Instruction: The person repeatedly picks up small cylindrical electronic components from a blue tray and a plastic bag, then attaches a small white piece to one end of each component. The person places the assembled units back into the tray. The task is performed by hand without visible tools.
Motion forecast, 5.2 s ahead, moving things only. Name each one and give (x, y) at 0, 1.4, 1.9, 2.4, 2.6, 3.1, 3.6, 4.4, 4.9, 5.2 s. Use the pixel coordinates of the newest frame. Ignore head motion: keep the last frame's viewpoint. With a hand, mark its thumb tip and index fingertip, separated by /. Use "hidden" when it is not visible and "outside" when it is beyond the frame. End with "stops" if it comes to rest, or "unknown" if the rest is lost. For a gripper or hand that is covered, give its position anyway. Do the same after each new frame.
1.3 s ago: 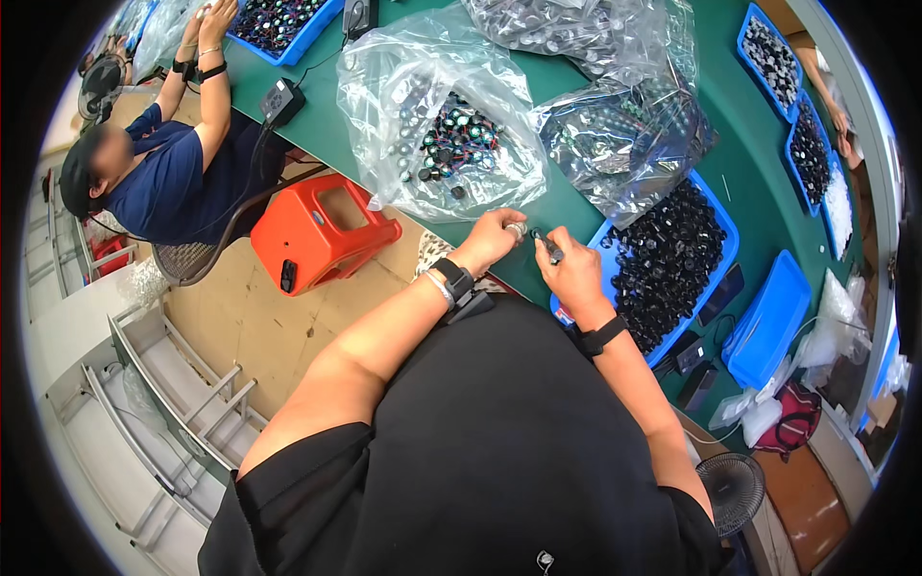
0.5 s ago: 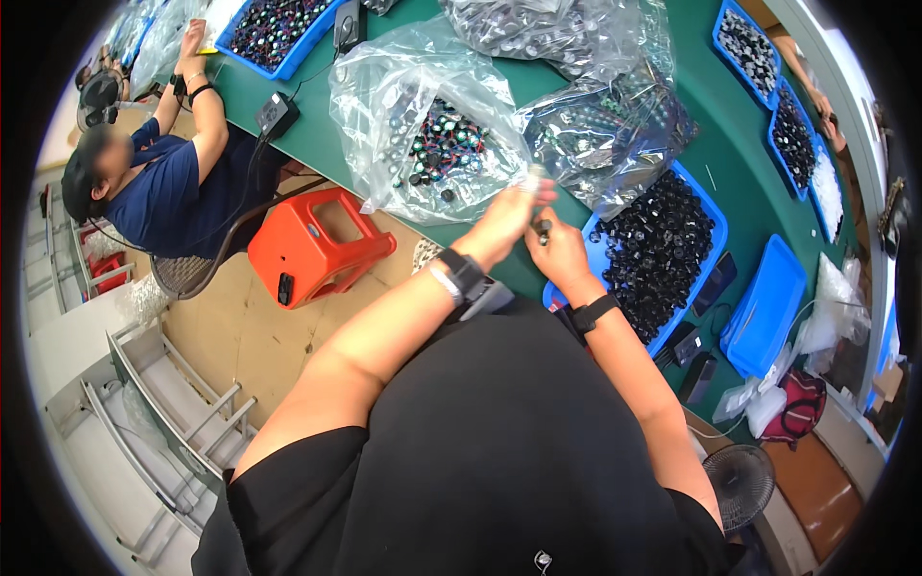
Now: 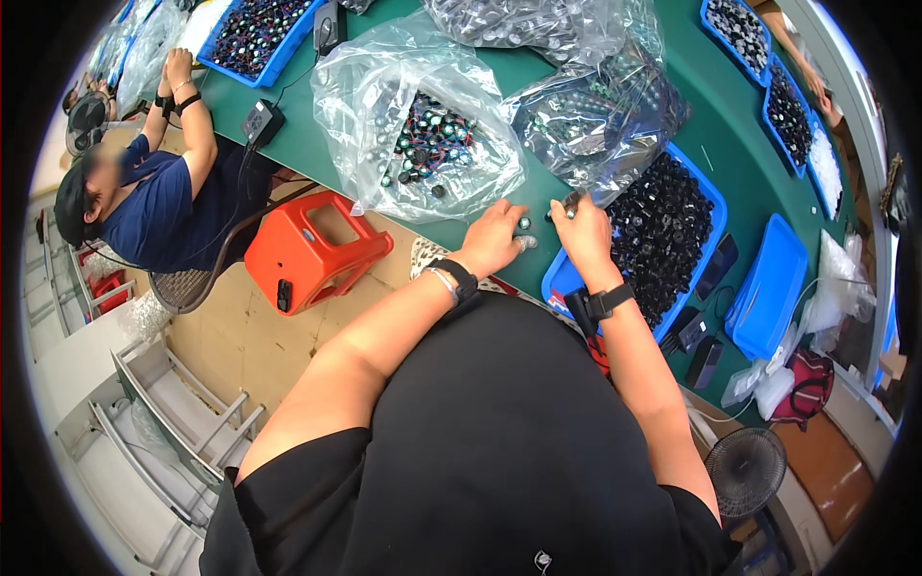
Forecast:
black marker pen: (566, 206) (568, 185) stops
short strip of round green circuit boards: (524, 223) (634, 248) (614, 266) (613, 248) (608, 243) (623, 242) (618, 241) (624, 235) (629, 251) (622, 259)
small black round cap: hidden hidden (588, 245) (610, 236) (597, 226) (607, 230) (611, 228) (475, 144) (506, 166) (506, 166)
left hand: (522, 240)/(526, 210) (576, 253)/(581, 238) (589, 255)/(591, 240) (612, 247)/(611, 237) (603, 241)/(605, 215) (610, 251)/(612, 221) (616, 240)/(614, 215) (472, 142)/(470, 133) (547, 229)/(566, 211) (573, 264)/(579, 256)
right hand: (557, 203)/(571, 206) (634, 250)/(626, 237) (623, 269)/(614, 260) (619, 253)/(607, 244) (620, 249)/(608, 239) (634, 249)/(628, 239) (623, 241)/(621, 237) (627, 243)/(623, 236) (632, 257)/(628, 249) (627, 266)/(623, 256)

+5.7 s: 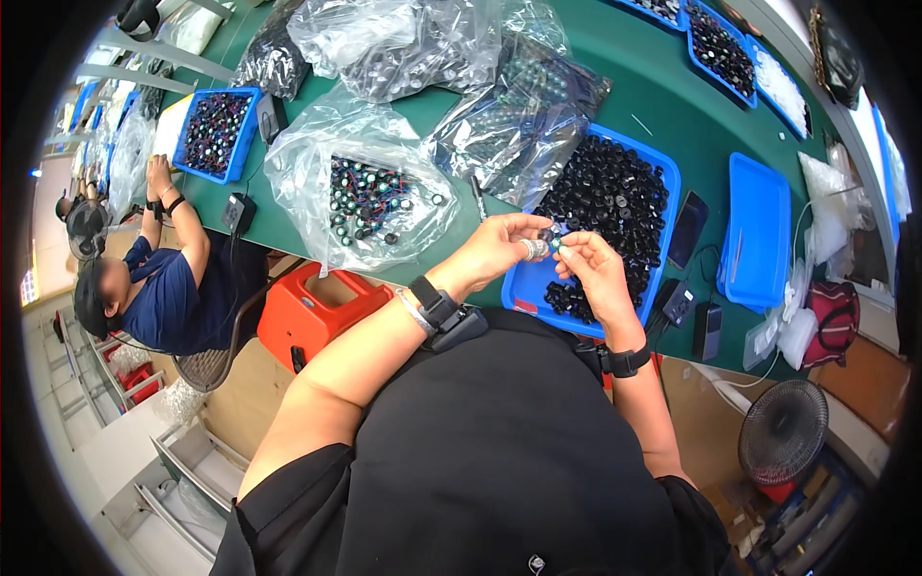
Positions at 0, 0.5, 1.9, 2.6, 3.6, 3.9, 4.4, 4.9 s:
short strip of round green circuit boards: (556, 245) (549, 236) (566, 242) (579, 266) (552, 248) (548, 243) hidden hidden
small black round cap: (546, 236) (546, 234) (382, 192) hidden hidden hidden hidden hidden
small black round cap: hidden hidden hidden hidden (544, 242) (544, 242) (531, 226) (414, 214)
left hand: (541, 249)/(550, 227) (540, 251)/(549, 226) (382, 192)/(380, 189) (529, 242)/(533, 232) (542, 258)/(551, 236) (542, 260)/(551, 234) (528, 230)/(527, 221) (415, 219)/(417, 208)
right hand: (565, 249)/(562, 245) (556, 245)/(559, 239) (571, 243)/(567, 241) (583, 265)/(581, 263) (560, 251)/(555, 242) (553, 249)/(556, 238) (550, 242)/(551, 226) (508, 208)/(505, 201)

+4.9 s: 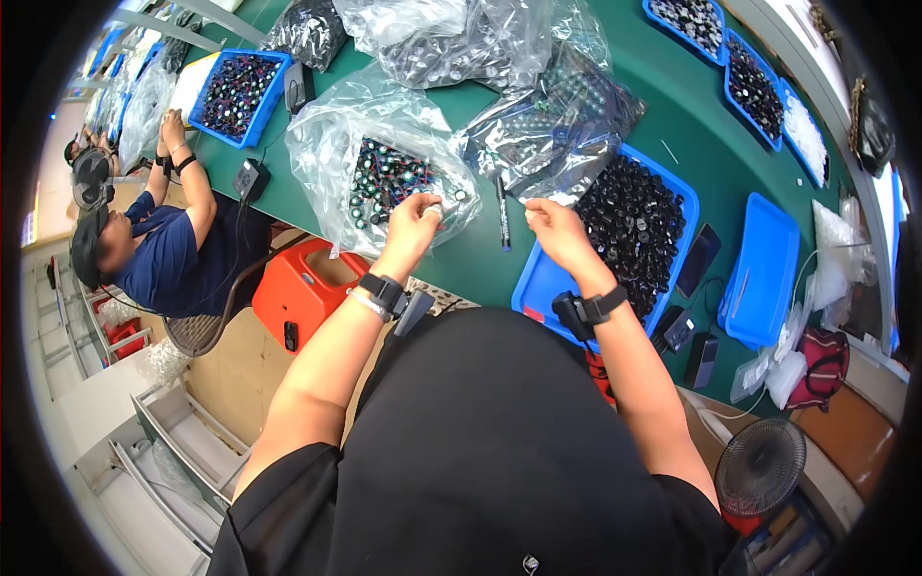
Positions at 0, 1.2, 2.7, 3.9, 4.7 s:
small black round cap: (435, 206) (410, 212) hidden hidden hidden
bunch of wired green circuit board strips: hidden (502, 159) (621, 230) (615, 222) (615, 222)
single wired strip of round green circuit boards: hidden hidden (638, 252) (602, 269) (588, 264)
left hand: (436, 211)/(439, 201) (408, 221)/(408, 201) (570, 249)/(596, 219) (575, 271)/(586, 244) (582, 272)/(587, 242)
right hand: (531, 214)/(529, 207) (523, 159)/(518, 144) (632, 258)/(636, 258) (612, 279)/(603, 274) (595, 269)/(591, 267)

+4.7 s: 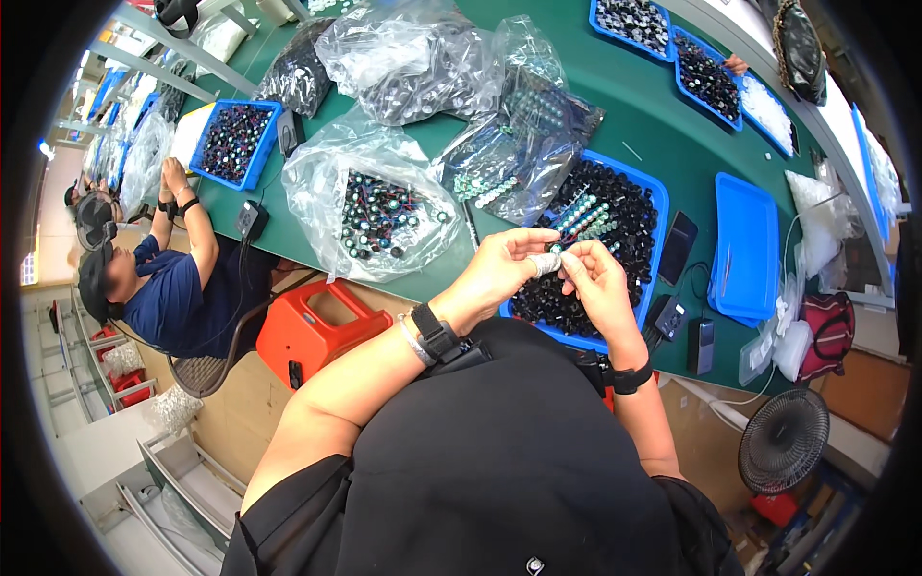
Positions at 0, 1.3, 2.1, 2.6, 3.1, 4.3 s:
single wired strip of round green circuit boards: (560, 255) (572, 261) (580, 271) (563, 261) (556, 258) (554, 252)
small black round cap: (556, 249) (422, 210) hidden hidden hidden hidden
left hand: (554, 259)/(556, 235) (422, 210)/(423, 203) (538, 268)/(538, 261) (550, 264)/(559, 246) (549, 269)/(555, 247) (550, 258)/(551, 238)
right hand: (567, 257)/(565, 258) (576, 266)/(572, 261) (583, 277)/(579, 269) (571, 267)/(566, 259) (564, 264)/(564, 260) (560, 256)/(561, 255)

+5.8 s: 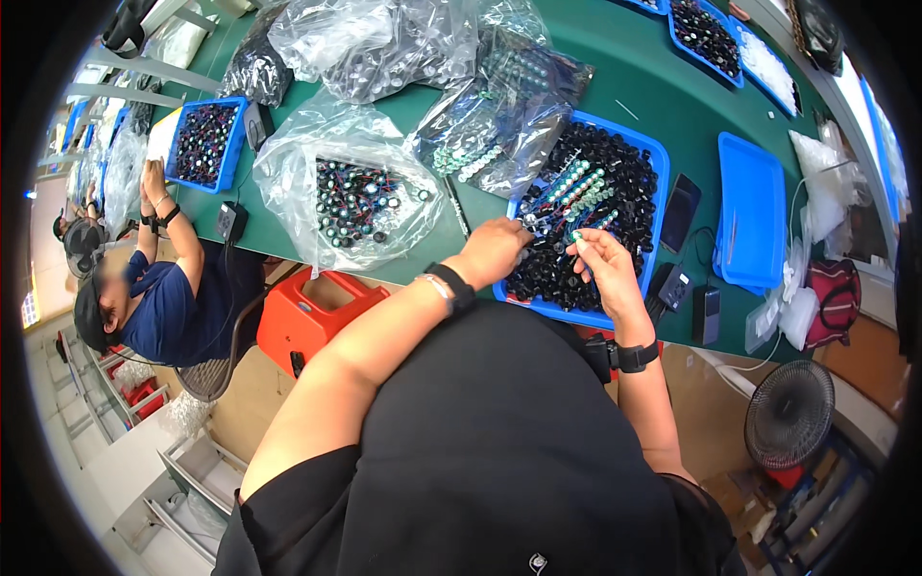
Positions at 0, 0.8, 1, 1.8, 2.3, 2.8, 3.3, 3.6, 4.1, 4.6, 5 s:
single wired strip of round green circuit boards: (578, 239) (558, 240) (555, 240) (556, 237) (551, 237) (565, 228) (572, 234) (577, 237) (564, 252) (552, 240) (550, 233)
small black round cap: hidden (548, 231) (551, 237) (549, 229) (543, 231) (457, 190) (349, 188) hidden hidden hidden hidden
left hand: (514, 249)/(525, 235) (541, 239)/(551, 221) (545, 247)/(554, 226) (544, 242)/(550, 220) (544, 234)/(544, 222) (454, 191)/(452, 185) (359, 190)/(350, 180) (510, 264)/(519, 244) (542, 255)/(543, 241) (539, 249)/(548, 221) (544, 247)/(553, 220)
right hand: (581, 244)/(575, 235) (566, 246)/(563, 238) (564, 246)/(563, 238) (559, 240)/(559, 237) (550, 241)/(547, 237) (567, 233)/(560, 226) (577, 237)/(570, 231) (580, 244)/(574, 234) (572, 252)/(565, 243) (562, 245)/(560, 237) (558, 240)/(560, 236)

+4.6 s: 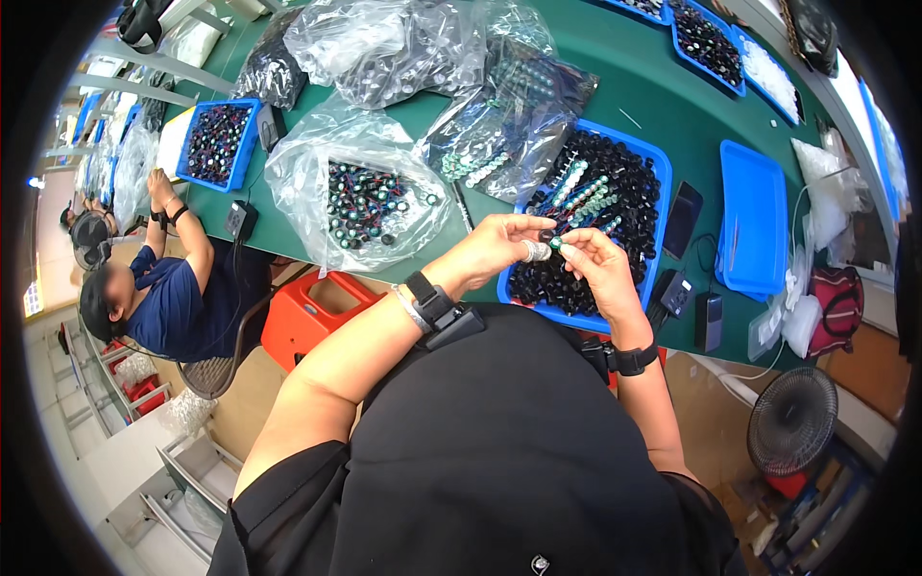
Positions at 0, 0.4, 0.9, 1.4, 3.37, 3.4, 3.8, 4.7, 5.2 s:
single wired strip of round green circuit boards: (556, 243) (555, 236) (561, 238) (559, 237) (592, 232) (596, 230) hidden hidden hidden
left hand: (543, 252)/(553, 225) (549, 250)/(557, 224) (551, 248)/(555, 223) (547, 245)/(550, 225) (377, 178)/(379, 174) (369, 181)/(371, 180) (360, 173)/(361, 170) (357, 167)/(356, 161) (361, 171)/(361, 169)
right hand: (566, 248)/(564, 241) (562, 243)/(564, 239) (565, 239)/(567, 237) (559, 240)/(561, 236) (594, 237)/(594, 227) (597, 234)/(598, 224) (709, 224)/(707, 222) (865, 353)/(863, 359) (835, 416)/(831, 422)

